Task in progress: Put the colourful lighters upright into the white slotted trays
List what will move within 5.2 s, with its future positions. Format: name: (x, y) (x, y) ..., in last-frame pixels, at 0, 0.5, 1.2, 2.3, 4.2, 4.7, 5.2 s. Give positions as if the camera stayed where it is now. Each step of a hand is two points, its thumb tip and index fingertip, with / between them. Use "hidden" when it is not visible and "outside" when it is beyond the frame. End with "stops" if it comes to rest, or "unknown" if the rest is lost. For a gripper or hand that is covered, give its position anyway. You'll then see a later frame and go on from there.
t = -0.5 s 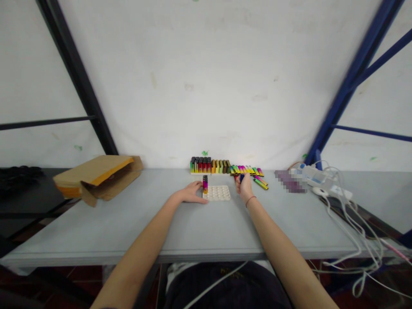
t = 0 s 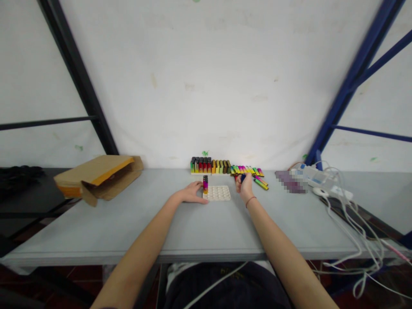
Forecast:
blue gradient lighter: (243, 179) (229, 183) (207, 190) stops
green and yellow lighter: (261, 184) (261, 184) (261, 184) (252, 181) hidden hidden (231, 172)

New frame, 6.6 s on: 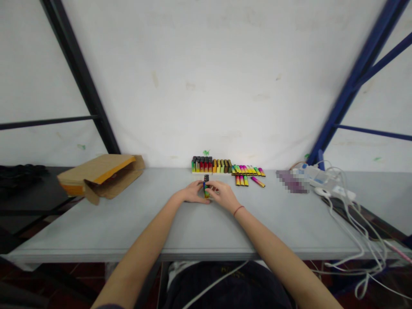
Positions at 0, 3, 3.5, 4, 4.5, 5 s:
magenta and yellow lighter: (258, 182) (250, 177) (250, 178) (242, 174) (217, 180) (213, 183)
right hand: (208, 189)/(204, 185) (255, 169)/(249, 179) (255, 167)/(249, 179) (244, 166)/(240, 176) (219, 180)/(216, 176) (216, 184)/(211, 178)

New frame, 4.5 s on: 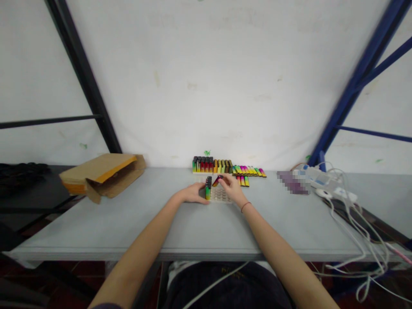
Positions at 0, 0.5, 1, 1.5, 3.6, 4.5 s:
green and yellow lighter: (247, 181) (247, 181) (246, 180) (249, 179) (246, 178) (220, 180)
right hand: (219, 180)/(217, 176) (216, 184)/(212, 178) (245, 180)/(244, 178) (249, 185)/(251, 180) (249, 169)/(245, 179) (216, 183)/(220, 180)

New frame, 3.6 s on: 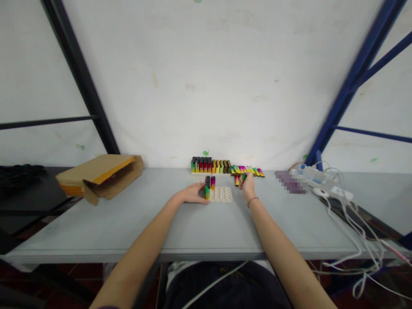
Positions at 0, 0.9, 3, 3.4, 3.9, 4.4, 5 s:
green and yellow lighter: (245, 178) (219, 181) (213, 185) stops
right hand: (247, 169)/(244, 179) (215, 183)/(219, 180) unknown

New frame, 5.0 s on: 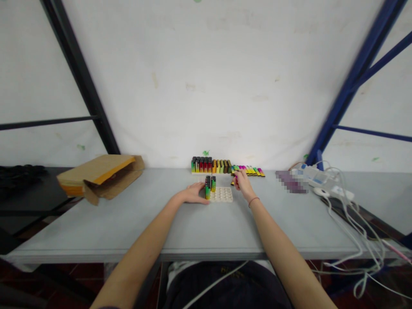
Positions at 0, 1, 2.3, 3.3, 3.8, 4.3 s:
magenta and yellow lighter: (235, 177) (214, 186) stops
right hand: (235, 171)/(236, 176) (217, 182)/(213, 181) (239, 171)/(236, 179) (248, 171)/(246, 181) (251, 170)/(247, 180) unknown

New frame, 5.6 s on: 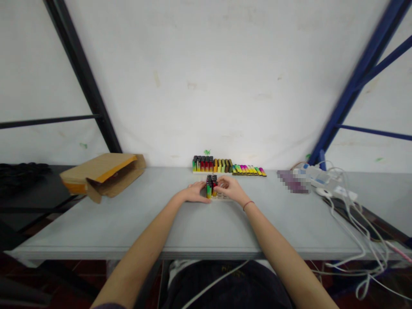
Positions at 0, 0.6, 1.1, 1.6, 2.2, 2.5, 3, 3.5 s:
bunch of colourful lighters: (262, 172) (259, 171) (260, 183) hidden hidden hidden hidden hidden
bunch of colourful lighters: (253, 171) (253, 171) (253, 171) (248, 172) (254, 176) (250, 177) (247, 187) (247, 184)
right hand: (215, 189)/(216, 185) (260, 177)/(259, 170) (256, 192)/(257, 182) (247, 171)/(244, 167) (252, 177)/(254, 172) (249, 176)/(248, 173) (247, 188)/(245, 185) (246, 185)/(246, 180)

